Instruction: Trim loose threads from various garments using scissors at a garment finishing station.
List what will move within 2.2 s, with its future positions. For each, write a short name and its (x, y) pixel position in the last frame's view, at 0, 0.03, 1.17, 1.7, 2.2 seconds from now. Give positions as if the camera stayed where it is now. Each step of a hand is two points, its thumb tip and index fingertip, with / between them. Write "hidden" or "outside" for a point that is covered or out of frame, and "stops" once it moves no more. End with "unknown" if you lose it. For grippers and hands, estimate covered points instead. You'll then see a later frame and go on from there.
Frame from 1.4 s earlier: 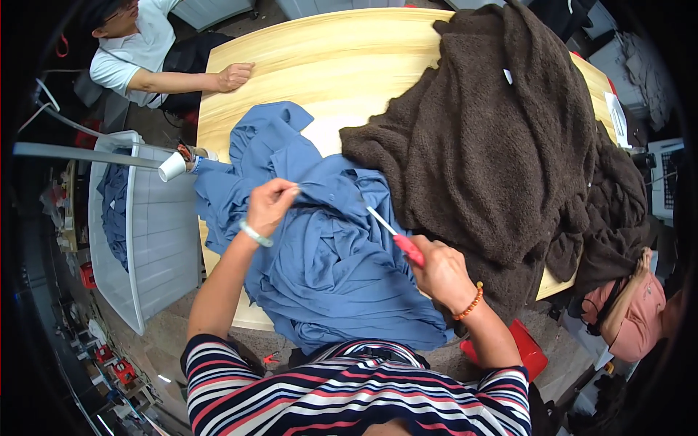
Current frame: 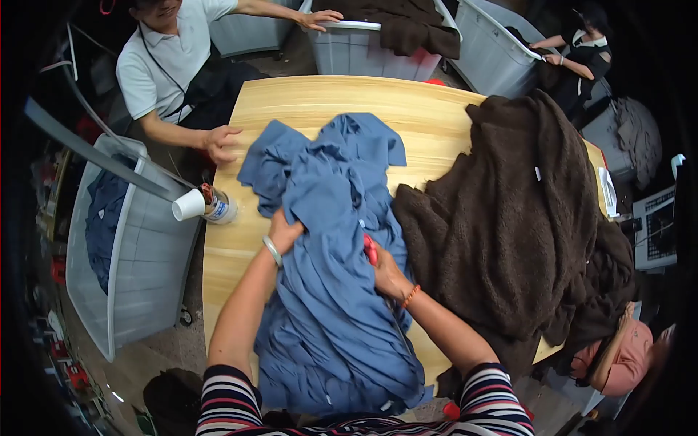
red-handled scissors: (369, 246) (368, 238) (468, 322) (548, 354) (556, 360)
bundle of blue garments: (329, 259) (329, 256) (313, 225) (367, 242) (367, 242)
left hand: (308, 220)/(304, 204) (305, 208)/(301, 193) (323, 203)/(326, 166) (506, 322)/(527, 294) (450, 336)/(459, 324)
right hand: (353, 261)/(354, 243) (349, 250)/(350, 234) (455, 348)/(463, 339) (539, 372)/(544, 364) (550, 375)/(554, 368)

